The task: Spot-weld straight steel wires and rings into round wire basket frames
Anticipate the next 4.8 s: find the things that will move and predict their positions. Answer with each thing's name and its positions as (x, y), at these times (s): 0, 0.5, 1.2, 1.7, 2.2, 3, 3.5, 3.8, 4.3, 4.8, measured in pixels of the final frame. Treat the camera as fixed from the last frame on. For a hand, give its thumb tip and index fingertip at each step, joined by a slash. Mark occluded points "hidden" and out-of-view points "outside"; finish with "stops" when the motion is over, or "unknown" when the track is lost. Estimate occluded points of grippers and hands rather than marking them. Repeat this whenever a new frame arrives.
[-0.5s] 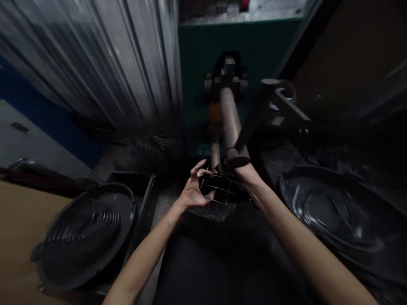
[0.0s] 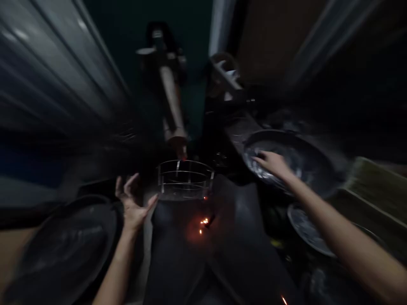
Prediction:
round wire basket frame: (185, 179) (185, 179) (185, 179) (187, 178) (189, 178) (185, 180) (184, 179) (184, 177) (222, 236) (204, 235)
U-shaped steel wire: hidden hidden hidden hidden hidden hidden hidden hidden (204, 159) (206, 184)
U-shaped steel wire: hidden hidden (299, 166) (209, 157) (204, 152) (185, 164) (193, 161) (199, 159) (210, 155) (208, 184)

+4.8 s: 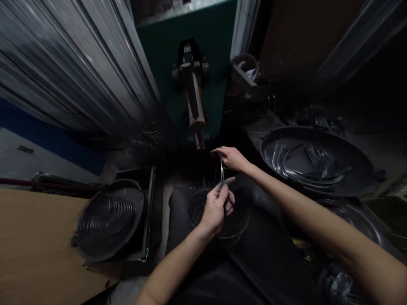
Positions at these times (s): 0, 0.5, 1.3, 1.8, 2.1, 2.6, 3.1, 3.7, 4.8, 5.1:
round wire basket frame: (218, 215) (220, 218) (215, 212) (211, 194) (206, 172) (205, 163) (204, 160) (205, 161) (200, 160) (202, 170)
U-shaped steel wire: (221, 168) (218, 166) (216, 166) (203, 162) hidden hidden hidden hidden hidden hidden
U-shaped steel wire: (223, 168) (232, 171) (217, 168) (212, 158) (206, 144) (203, 147) hidden hidden hidden hidden
left hand: (226, 186)/(233, 180) (223, 178)/(222, 182) (204, 226)/(206, 206) (205, 198)/(196, 184) (203, 177)/(192, 163) (202, 168)/(191, 155) (200, 162)/(191, 148) (195, 165)/(184, 152) (191, 161)/(182, 149) (192, 178)/(188, 156)
right hand: (219, 154)/(210, 154) (221, 153)/(217, 149) (205, 186)/(211, 185) (203, 167)/(211, 167) (199, 147)/(208, 147) (198, 140)/(205, 139) (200, 138)/(205, 136) (205, 129)/(209, 133) (197, 131)/(203, 131) (213, 128)/(216, 131)

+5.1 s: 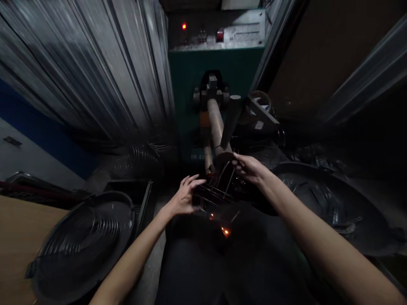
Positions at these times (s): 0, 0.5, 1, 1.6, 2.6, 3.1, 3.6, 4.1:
round wire basket frame: (215, 200) (224, 219) outside outside outside (237, 295) (239, 296) (227, 293)
U-shaped steel wire: hidden (237, 200) (260, 246) (235, 228) (217, 187) (216, 178) (215, 175) (213, 175)
U-shaped steel wire: hidden (240, 204) (260, 246) (235, 228) (217, 187) (216, 178) (215, 175) (213, 175)
left hand: (201, 208)/(202, 181) (228, 217)/(230, 226) (224, 245)/(223, 256) (213, 233)/(218, 221) (207, 194)/(209, 188) (206, 183)/(208, 182) (208, 181)/(209, 179) (205, 179)/(205, 180)
right hand: (231, 155)/(235, 160) (263, 227)/(252, 217) (314, 297)/(301, 291) (260, 241)/(255, 239) (239, 195)/(225, 186) (236, 184)/(225, 180) (231, 181)/(227, 180) (227, 179)/(229, 184)

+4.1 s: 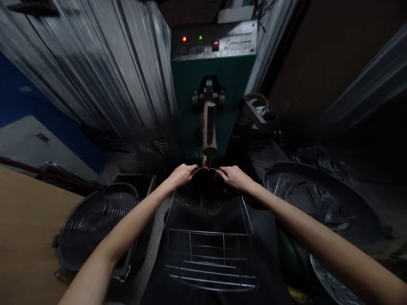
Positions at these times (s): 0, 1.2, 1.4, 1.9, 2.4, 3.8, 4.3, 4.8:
round wire basket frame: (210, 261) (208, 228) (198, 222) (204, 216) (189, 200) (185, 185) (186, 186) (183, 183)
U-shaped steel wire: (207, 169) (230, 163) (229, 172) (221, 186) (212, 183) (206, 172) (205, 169) (199, 167)
U-shaped steel wire: (207, 169) (230, 163) (229, 172) (225, 198) (213, 189) (207, 179) (205, 178) (201, 175)
left hand: (199, 171)/(200, 173) (179, 213)/(190, 214) (179, 202)/(182, 203) (180, 199)/(188, 206) (173, 192)/(178, 194) (171, 177)/(177, 177) (171, 175)/(176, 175) (169, 171)/(174, 171)
right hand: (218, 172)/(221, 177) (260, 187)/(253, 190) (293, 220)/(285, 214) (337, 269)/(335, 271) (321, 250)/(320, 251) (211, 174)/(215, 176) (211, 172)/(214, 174) (214, 182)/(216, 185)

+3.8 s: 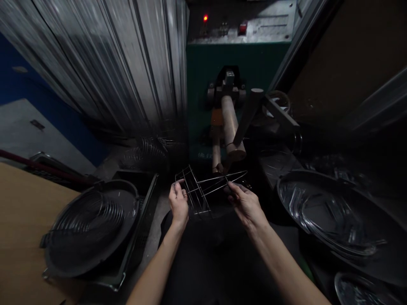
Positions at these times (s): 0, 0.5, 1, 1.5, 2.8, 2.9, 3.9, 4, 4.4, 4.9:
round wire basket frame: (193, 191) (195, 193) (191, 189) (199, 206) (200, 205) (196, 204) (192, 198) (192, 198) (192, 196) (191, 200)
U-shaped steel wire: (219, 177) (218, 174) (211, 171) hidden (230, 199) (227, 197) (219, 191) stops
U-shaped steel wire: (220, 186) (217, 184) (212, 181) hidden (227, 188) (223, 187) (217, 182) (216, 182) (215, 178) (216, 177)
left hand: (178, 181)/(184, 181) (178, 178)/(183, 178) (175, 173)/(180, 173) (200, 232)/(202, 226) (185, 195)/(189, 201) (181, 194)/(185, 199) (177, 186)/(183, 193) (177, 185)/(183, 193) (176, 181)/(182, 188) (176, 179)/(181, 187)
right hand: (227, 182)/(231, 183) (227, 179)/(230, 182) (232, 193)/(233, 195) (219, 196)/(216, 199) outside (369, 296)/outside (229, 187)/(231, 187) (228, 186)/(230, 186) (225, 180)/(230, 181) (236, 187)/(239, 189)

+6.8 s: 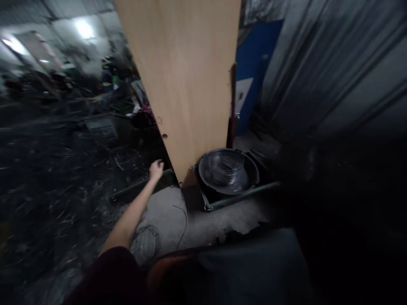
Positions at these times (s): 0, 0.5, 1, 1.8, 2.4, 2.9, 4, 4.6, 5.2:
round wire basket frame: hidden (240, 163) (369, 256) outside outside outside outside outside outside
left hand: (167, 158)/(166, 158) (237, 153)/(235, 152) (344, 209)/(326, 215) outside/(370, 304) unknown

